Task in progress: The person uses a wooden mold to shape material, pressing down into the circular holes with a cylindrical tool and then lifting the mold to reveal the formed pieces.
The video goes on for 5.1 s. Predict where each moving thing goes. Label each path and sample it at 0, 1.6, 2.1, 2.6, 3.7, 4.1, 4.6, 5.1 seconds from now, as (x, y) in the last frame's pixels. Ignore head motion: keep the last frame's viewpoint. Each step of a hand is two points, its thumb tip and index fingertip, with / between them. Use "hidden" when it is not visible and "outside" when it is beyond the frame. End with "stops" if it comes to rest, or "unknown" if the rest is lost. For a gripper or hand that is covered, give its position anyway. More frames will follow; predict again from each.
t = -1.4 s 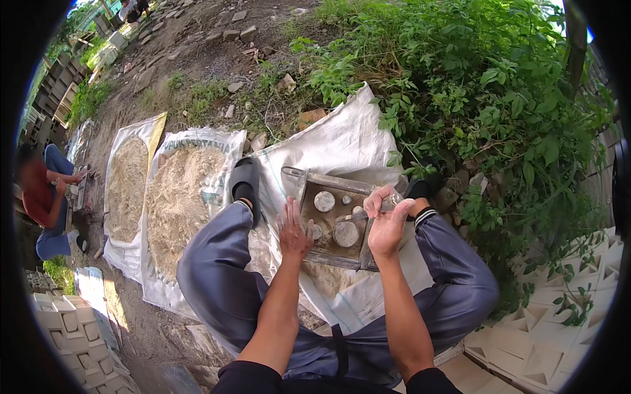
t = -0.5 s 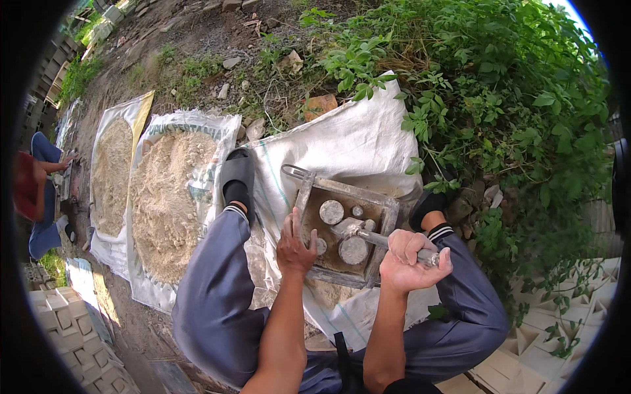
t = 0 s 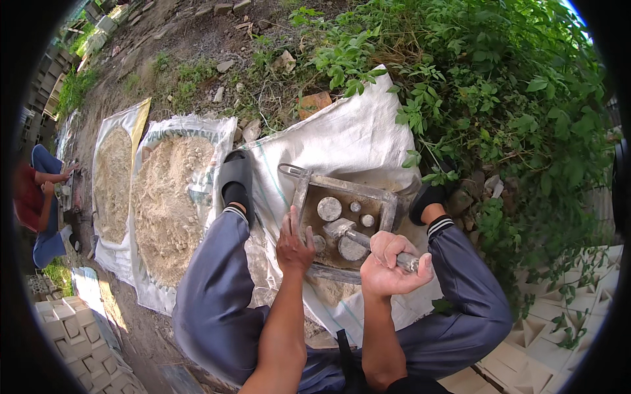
metal T-shaped tamping hammer: (363, 240) (340, 250) (341, 235) (339, 215) (342, 223) (355, 227) (353, 230) (352, 224)
right hand: (428, 251)/(390, 262) (368, 276)/(349, 264) (371, 247)/(348, 243) (362, 199)/(343, 218) (372, 221)/(351, 232) (379, 215)/(355, 230) (387, 223)/(359, 234) (398, 212)/(367, 224)

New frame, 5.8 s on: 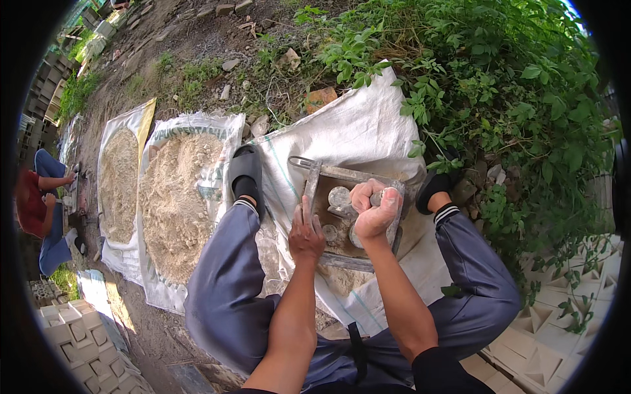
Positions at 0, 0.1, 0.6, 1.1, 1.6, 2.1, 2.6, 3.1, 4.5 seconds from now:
metal T-shaped tamping hammer: (363, 204) (366, 212) (363, 213) (358, 206) (360, 203) (367, 213) (360, 204) (368, 216) (359, 221)
right hand: (396, 195)/(367, 213) (404, 200)/(372, 213) (398, 200)/(366, 214) (385, 192)/(364, 210) (389, 191)/(361, 208) (396, 196)/(366, 214) (379, 186)/(362, 207) (397, 202)/(374, 219) (380, 223)/(364, 228)

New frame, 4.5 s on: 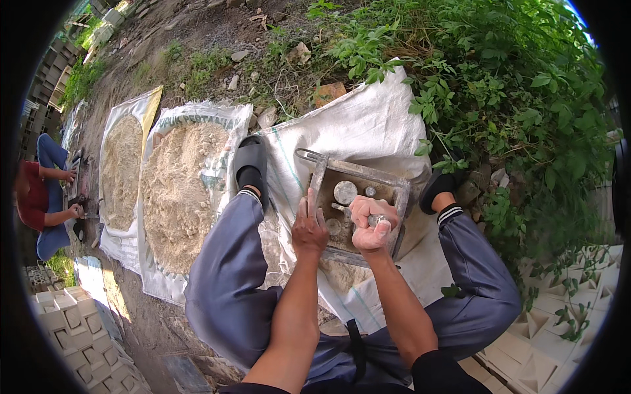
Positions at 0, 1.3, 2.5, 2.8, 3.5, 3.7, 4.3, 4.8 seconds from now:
metal T-shaped tamping hammer: (362, 216) (364, 204) (364, 202) (364, 200) (367, 201) (363, 197) (360, 203) (358, 200)
right hand: (384, 217)/(367, 223) (384, 183)/(363, 203) (393, 183)/(367, 203) (381, 176)/(364, 200) (384, 182)/(367, 205) (386, 180)/(367, 203) (374, 189)/(361, 207) (374, 181)/(361, 203)

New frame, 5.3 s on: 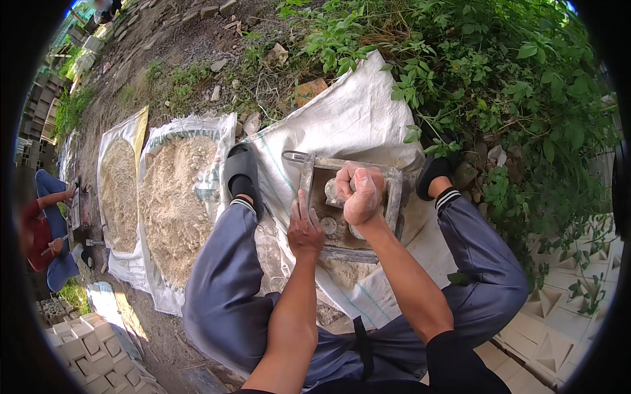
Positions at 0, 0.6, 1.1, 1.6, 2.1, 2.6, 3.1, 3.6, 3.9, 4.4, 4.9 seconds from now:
metal T-shaped tamping hammer: (347, 194) (351, 191) (359, 207) (353, 201) (349, 201) (354, 201) (409, 233) (419, 231) (418, 229) (419, 224) (419, 223)
left hand: (313, 211)/(301, 192) (313, 210)/(301, 190) (314, 211)/(302, 191) (315, 210)/(303, 190) (314, 211)/(302, 191) (314, 212)/(303, 192) (312, 210)/(300, 190) (336, 217)/(331, 203) (334, 223)/(332, 203) (335, 221)/(332, 207) (335, 221)/(317, 195)
right hand: (365, 175)/(354, 198) (363, 161)/(348, 186) (390, 190)/(366, 207) (368, 181)/(354, 203) (360, 183)/(349, 203) (359, 185)/(350, 206) (439, 220)/(414, 238) (412, 202)/(412, 228) (410, 200)/(411, 225) (414, 194)/(406, 216) (410, 193)/(409, 215)

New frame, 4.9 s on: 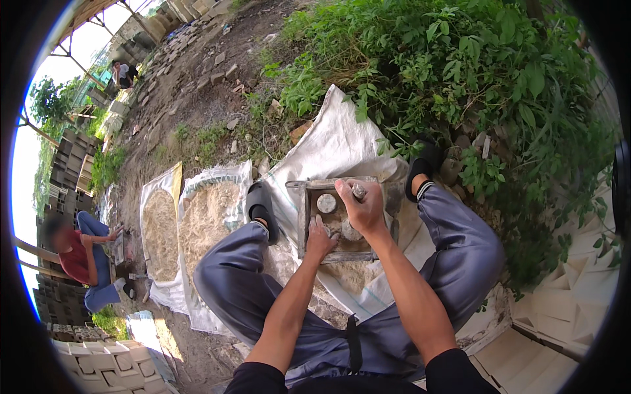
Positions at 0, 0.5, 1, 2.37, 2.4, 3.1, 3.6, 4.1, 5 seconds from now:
left hand: (336, 235)/(317, 215) (330, 230)/(318, 217) (331, 229)/(322, 219) (335, 238)/(336, 225) (334, 239)/(335, 226) (333, 232)/(325, 234) (334, 229)/(323, 224) (338, 231)/(331, 225) (364, 255)/(341, 234)
right hand: (339, 181)/(351, 200) (335, 181)/(344, 199) (337, 180)/(349, 198) (337, 175)/(349, 197) (337, 175)/(349, 197) (339, 173)/(349, 196) (342, 171)/(353, 195) (347, 169)/(356, 192) (341, 170)/(351, 191)

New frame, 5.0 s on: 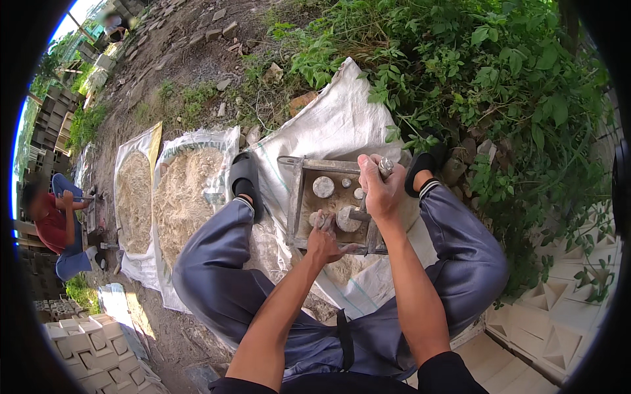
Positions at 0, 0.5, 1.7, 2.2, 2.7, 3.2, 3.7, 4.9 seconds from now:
metal T-shaped tamping hammer: (371, 192) (375, 188) (374, 190) (371, 193) (352, 238) (348, 225) (343, 226) (341, 232)
left hand: (357, 245)/(333, 219) (359, 252)/(334, 244) (350, 255)/(332, 241) (338, 245)/(329, 240) (300, 205)/(288, 201) (303, 204)/(298, 204) stops
right hand: (363, 157)/(369, 182) (366, 152)/(369, 175) (362, 152)/(369, 178) (364, 160)/(366, 186) (348, 218)/(353, 240) (348, 208)/(354, 229) (345, 214)/(355, 235) (338, 218)/(348, 239)

